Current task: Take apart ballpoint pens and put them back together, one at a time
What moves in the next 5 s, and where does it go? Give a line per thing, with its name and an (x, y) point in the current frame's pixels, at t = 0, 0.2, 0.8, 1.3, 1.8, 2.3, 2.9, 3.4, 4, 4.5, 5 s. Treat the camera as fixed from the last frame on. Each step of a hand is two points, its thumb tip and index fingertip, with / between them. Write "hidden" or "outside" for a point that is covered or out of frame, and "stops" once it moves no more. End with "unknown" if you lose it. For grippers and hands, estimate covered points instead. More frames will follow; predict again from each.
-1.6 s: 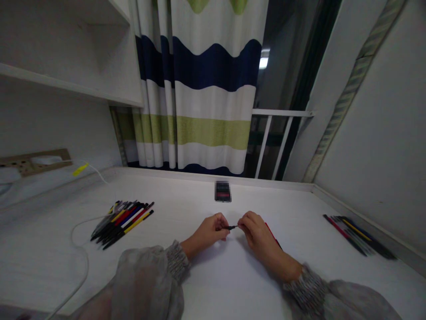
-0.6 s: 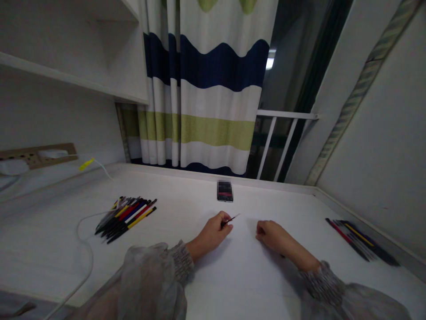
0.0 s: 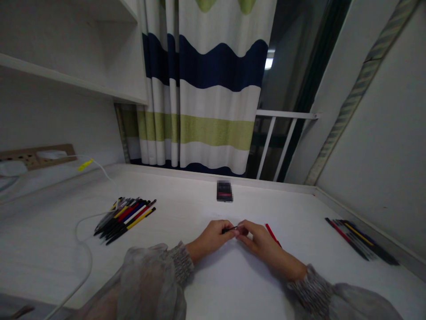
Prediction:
red pen barrel: (272, 235) (272, 235) (277, 245) (264, 222) (243, 231) (243, 233) (243, 232) (250, 224) (246, 221) (244, 228) (241, 229)
black grip section of red pen: (226, 229) (226, 231) (222, 221) (217, 216) (220, 220) (220, 222) (221, 223) (222, 218) (221, 220) (226, 227) (226, 225)
ink refill of red pen: (234, 228) (234, 228) (230, 215) (223, 208) (226, 214) (227, 216) (228, 218) (232, 217) (230, 219) (232, 228) hidden
left hand: (237, 232)/(236, 237) (237, 234)/(236, 238) (231, 224)/(229, 225) (229, 221)/(227, 220) (233, 225)/(231, 224) (235, 228)/(233, 227) (237, 230)/(233, 218) (229, 218)/(227, 222) (227, 220)/(226, 223) (227, 231)/(230, 228) (226, 229)/(231, 229)
right hand: (238, 234)/(237, 235) (236, 236)/(237, 236) (266, 224)/(271, 226) (261, 224)/(261, 226) (243, 233)/(242, 236) (242, 234)/(242, 237) (243, 234)/(243, 236) (247, 225)/(245, 224) (248, 225)/(244, 223) (245, 230)/(241, 230) (243, 231)/(239, 232)

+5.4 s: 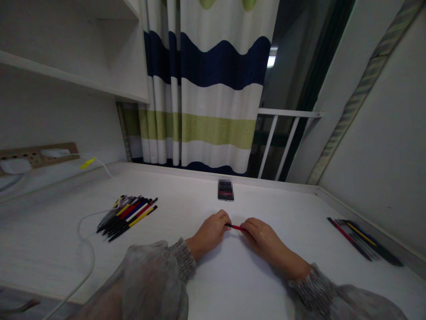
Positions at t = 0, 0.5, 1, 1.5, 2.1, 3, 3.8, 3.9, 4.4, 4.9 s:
red pen barrel: (242, 228) (240, 229) (240, 228) (240, 229) (240, 229) (241, 228) (240, 230) (239, 230) (244, 224) (268, 210)
black grip section of red pen: (228, 225) (229, 226) (230, 226) (230, 225) (229, 226) (228, 225) (229, 226) (229, 227) (228, 222) (253, 228)
left hand: (228, 227)/(233, 229) (229, 228)/(233, 230) (229, 227)/(232, 229) (229, 228)/(232, 228) (229, 228)/(232, 228) (229, 228)/(232, 228) (232, 230)/(233, 230) (232, 230)/(232, 230) (230, 225)/(231, 225) (236, 226)/(234, 214)
right hand: (243, 230)/(240, 232) (246, 233)/(238, 232) (242, 231)/(240, 234) (240, 230)/(239, 234) (240, 233)/(239, 231) (241, 232)/(241, 229) (241, 228)/(241, 237) (239, 230)/(239, 234) (243, 225)/(242, 221) (269, 204)/(269, 205)

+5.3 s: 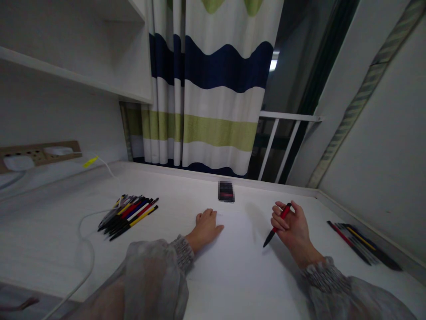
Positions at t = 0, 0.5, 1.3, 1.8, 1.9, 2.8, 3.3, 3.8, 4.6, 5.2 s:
red pen barrel: (282, 216) (283, 217) (281, 214) (261, 215) (271, 221) (243, 205) (241, 205) (246, 207) (279, 203) (294, 206)
black grip section of red pen: (269, 238) (268, 239) (265, 234) (239, 211) (243, 217) (229, 214) (229, 215) (228, 213) (269, 225) (285, 224)
left hand: (221, 226)/(217, 213) (226, 229)/(219, 220) (229, 233)/(221, 220) (229, 234)/(220, 219) (230, 234)/(220, 219) (230, 233)/(220, 220) (230, 233)/(220, 219) (229, 233)/(220, 219) (224, 229)/(218, 212) (216, 228)/(216, 207)
right hand: (288, 202)/(279, 204) (289, 205)/(280, 204) (284, 202)/(284, 213) (259, 210)/(254, 214) (252, 214)/(254, 216) (226, 209)/(231, 216) (228, 211)/(231, 217) (225, 209)/(229, 216) (264, 201)/(261, 212) (285, 206)/(286, 200)

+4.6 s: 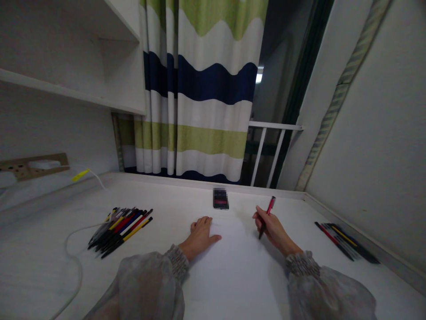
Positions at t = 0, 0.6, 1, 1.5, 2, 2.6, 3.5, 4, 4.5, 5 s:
red pen barrel: (270, 208) (284, 211) (283, 213) (285, 212) (313, 225) (318, 229) (316, 227) (318, 228) stops
black grip section of red pen: (262, 230) (277, 228) (282, 234) (288, 233) hidden hidden hidden hidden (341, 250) (341, 250)
yellow pen barrel: (136, 229) (136, 229) (136, 229) (136, 229) (136, 229) (136, 229) (136, 229) (136, 229) (129, 236) (175, 222)
black grip section of yellow pen: (113, 249) (113, 249) (113, 249) (113, 249) (113, 249) (113, 249) (113, 249) (113, 249) (112, 249) (162, 230)
left hand: (219, 237)/(213, 220) (211, 236)/(211, 215) (211, 236)/(210, 216) (211, 236)/(209, 216) (211, 236)/(209, 215) (211, 236)/(209, 215) (211, 234)/(210, 216) (172, 214)/(173, 210) (151, 216)/(152, 218) (194, 212)/(196, 212)
right hand: (256, 207)/(254, 218) (275, 210)/(276, 205) (277, 212)/(277, 198) (277, 212)/(281, 205) (312, 230)/(313, 233) (325, 233)/(320, 234) (321, 228)/(318, 231) (296, 221)/(294, 223) (287, 221)/(286, 223) (257, 221)/(255, 224)

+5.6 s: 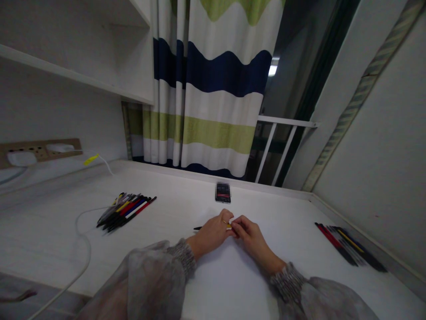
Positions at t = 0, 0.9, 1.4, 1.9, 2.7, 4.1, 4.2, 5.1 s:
yellow pen barrel: (228, 227) (239, 218) (240, 220) (242, 220) (242, 220) (243, 220) (245, 221) (260, 221)
black grip section of yellow pen: (199, 228) (222, 216) stops
left hand: (234, 232)/(233, 221) (217, 216)/(215, 224) (217, 215)/(213, 224) (217, 215)/(213, 224) (217, 214)/(213, 223) (217, 213)/(213, 223) (217, 213)/(213, 223) (218, 217)/(218, 219)
right hand: (232, 223)/(233, 229) (248, 213)/(251, 220) (249, 210)/(246, 221) (250, 209)/(247, 217) (248, 214)/(247, 215) (248, 218)/(249, 219) (249, 218)/(251, 219) (263, 212)/(264, 212)

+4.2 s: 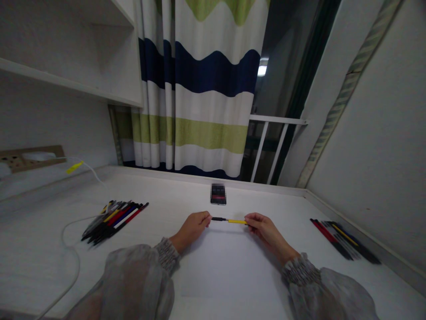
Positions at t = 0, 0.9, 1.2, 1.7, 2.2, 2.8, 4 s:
yellow pen barrel: (240, 222) (255, 221) (262, 216) (259, 217) (258, 226) hidden (258, 227)
black grip section of yellow pen: (218, 219) (217, 220) (216, 222) (218, 231) (219, 231) (212, 214) (211, 244)
ink refill of yellow pen: hidden (233, 224) (231, 227) (233, 229) (235, 230) (230, 224) (228, 237)
left hand: (211, 217)/(207, 227) (213, 221)/(213, 222) (211, 220)/(210, 223) (213, 231)/(209, 236) (214, 231)/(210, 235) (207, 214)/(204, 220) (221, 233)/(224, 232)
right hand: (244, 219)/(246, 220) (258, 211)/(259, 212) (265, 207)/(265, 208) (265, 213)/(262, 213) (263, 227)/(260, 222) (236, 228)/(233, 230) (234, 248)/(223, 238)

